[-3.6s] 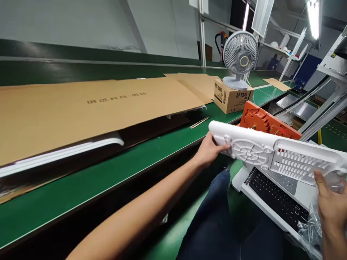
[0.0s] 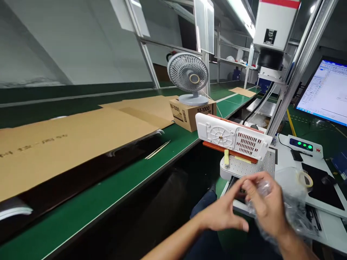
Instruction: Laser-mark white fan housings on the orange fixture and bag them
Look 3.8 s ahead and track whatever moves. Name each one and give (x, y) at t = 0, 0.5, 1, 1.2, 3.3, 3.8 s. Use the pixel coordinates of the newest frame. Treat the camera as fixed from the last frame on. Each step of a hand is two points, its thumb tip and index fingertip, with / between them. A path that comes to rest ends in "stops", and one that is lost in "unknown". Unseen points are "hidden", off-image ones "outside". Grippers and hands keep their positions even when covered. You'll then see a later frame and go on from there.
clear plastic bag: (285, 204) (225, 202) (203, 201) (214, 203) (224, 222) (232, 216)
right hand: (247, 183)/(246, 181) (262, 209)/(259, 211) (284, 207)/(282, 203) (283, 207)/(281, 204) (247, 229)/(247, 211) (238, 219)/(238, 207)

